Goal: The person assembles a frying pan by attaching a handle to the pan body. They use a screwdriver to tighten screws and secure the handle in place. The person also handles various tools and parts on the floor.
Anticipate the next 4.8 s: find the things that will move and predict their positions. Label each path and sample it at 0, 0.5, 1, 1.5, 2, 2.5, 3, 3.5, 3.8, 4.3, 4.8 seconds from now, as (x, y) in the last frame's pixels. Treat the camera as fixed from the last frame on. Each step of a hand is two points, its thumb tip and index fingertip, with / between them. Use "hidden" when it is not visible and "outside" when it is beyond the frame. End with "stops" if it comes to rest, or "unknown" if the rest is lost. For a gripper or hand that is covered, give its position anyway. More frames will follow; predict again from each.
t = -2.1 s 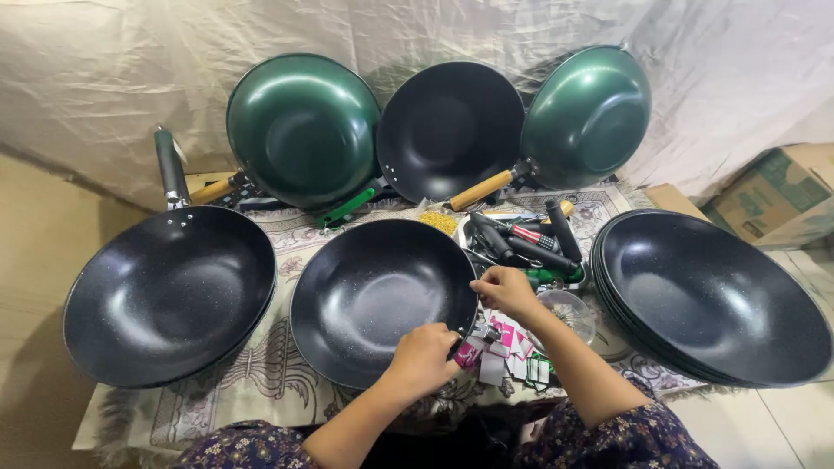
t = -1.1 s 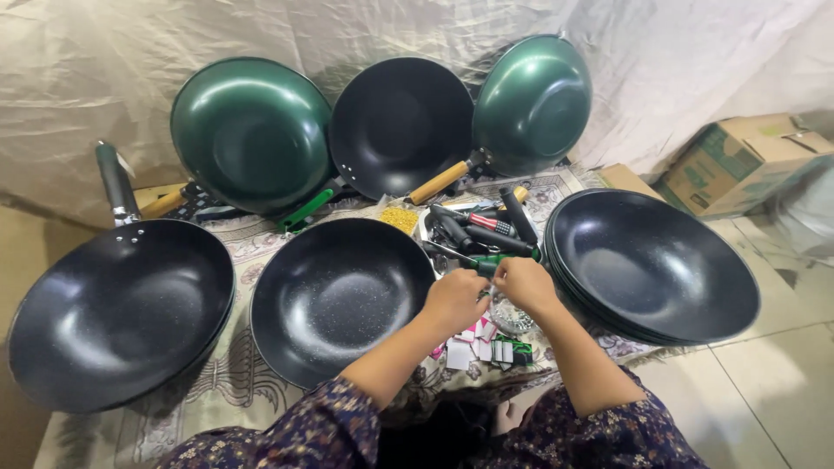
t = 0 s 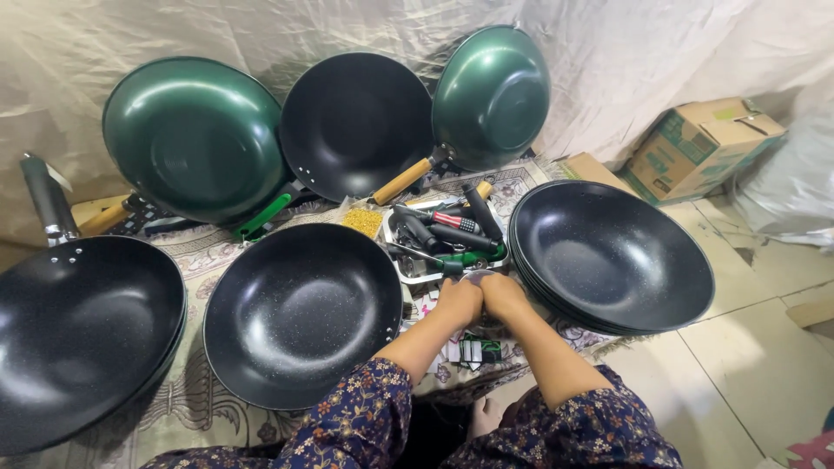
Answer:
small silver screw: hidden hidden hidden hidden hidden hidden hidden hidden (448, 276) (386, 285) (384, 302)
left hand: (474, 304)/(472, 308) (476, 297)/(474, 305) (477, 297)/(476, 302) (478, 301)/(475, 306) (477, 301)/(469, 306) (482, 298)/(476, 304) (484, 300)/(476, 306) (477, 302)/(473, 300) (444, 285)/(446, 273) (385, 294)/(385, 282) (381, 311)/(378, 307)
right hand: (487, 287)/(487, 293) (486, 285)/(487, 293) (485, 285)/(487, 295) (486, 285)/(488, 294) (487, 286)/(488, 293) (486, 287)/(488, 295) (485, 289)/(486, 295) (486, 291)/(488, 295) (457, 279)/(455, 282) (389, 286)/(391, 292) (386, 300)/(392, 303)

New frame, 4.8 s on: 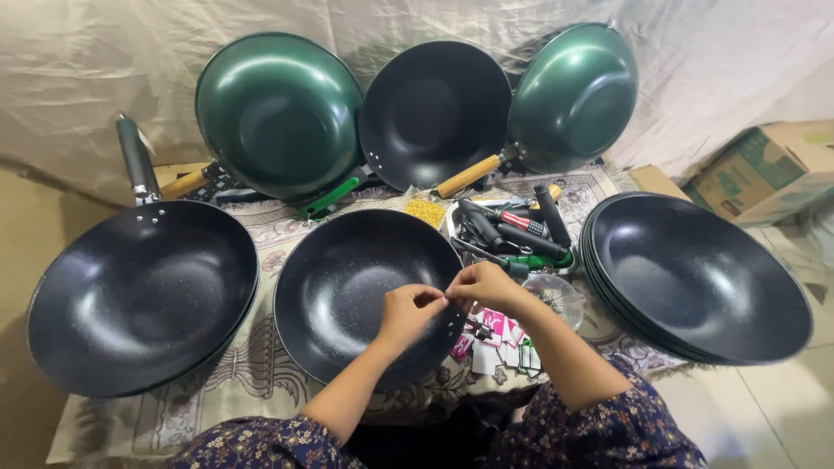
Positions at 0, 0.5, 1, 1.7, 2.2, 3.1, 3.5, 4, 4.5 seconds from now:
small silver screw: (446, 296) (457, 308) (456, 315) (456, 313) (456, 309) hidden hidden hidden hidden
left hand: (442, 303)/(440, 300) (453, 322)/(449, 316) (450, 319)/(446, 316) (449, 323)/(450, 314) (446, 328)/(453, 315) (499, 304)/(503, 294) (529, 305)/(524, 302) (526, 311)/(521, 313) (528, 312)/(523, 312)
right hand: (448, 294)/(453, 298) (464, 305)/(473, 311) (461, 310)/(468, 315) (459, 310)/(468, 315) (460, 303)/(467, 312) (505, 279)/(505, 274) (534, 306)/(530, 303) (542, 293)/(539, 300) (541, 293)/(538, 299)

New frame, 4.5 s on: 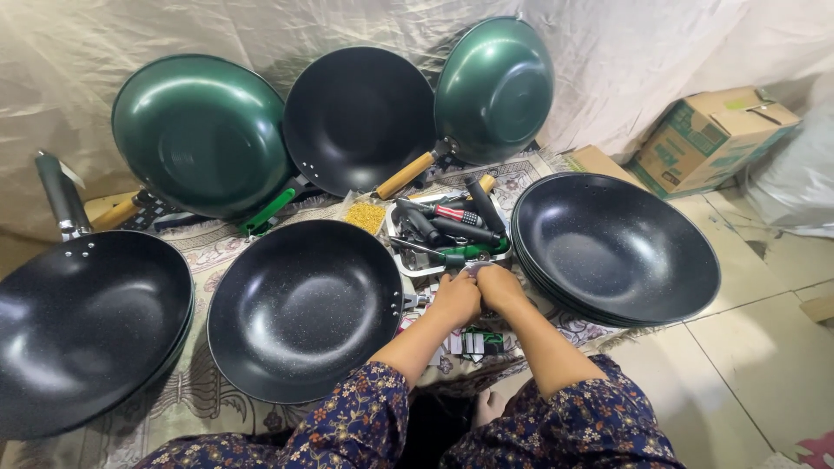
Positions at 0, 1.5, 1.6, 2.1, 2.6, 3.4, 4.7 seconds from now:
black wok with green outside and metal handle socket: (305, 311) (305, 311) (305, 311) (305, 311) (305, 311) (299, 312) (262, 301)
left hand: (478, 299)/(474, 300) (431, 296)/(439, 278) (406, 296)/(412, 277) (368, 292)/(371, 291) (369, 288)/(371, 288) (398, 340)/(388, 300) (322, 308)/(327, 277)
right hand: (485, 280)/(484, 286) (434, 282)/(443, 276) (418, 291)/(424, 285) (373, 290)/(371, 285) (370, 290)/(365, 284) (392, 285)/(397, 280) (338, 271)/(340, 257)

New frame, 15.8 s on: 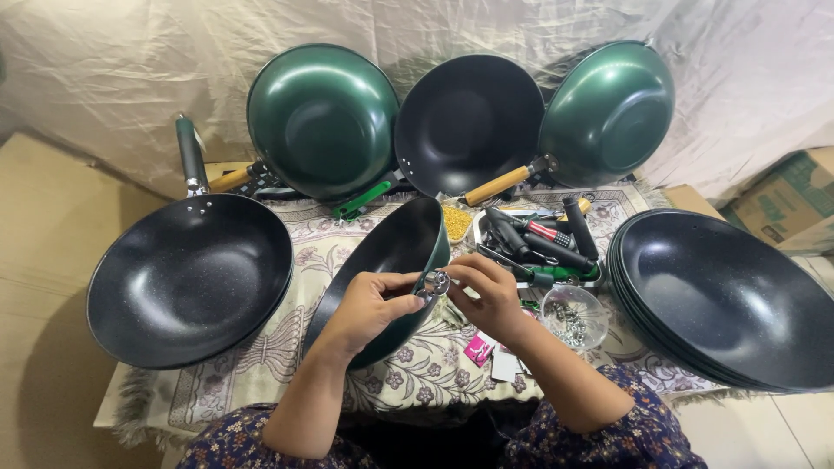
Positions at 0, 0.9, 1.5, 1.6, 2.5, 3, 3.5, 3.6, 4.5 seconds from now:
left hand: (426, 308)/(430, 280) (424, 309)/(427, 277) (427, 309)/(429, 279) (423, 308)/(427, 278) (424, 305)/(424, 260) (422, 305)/(422, 259) (423, 306)/(424, 262) (423, 306)/(423, 262) (427, 307)/(428, 269)

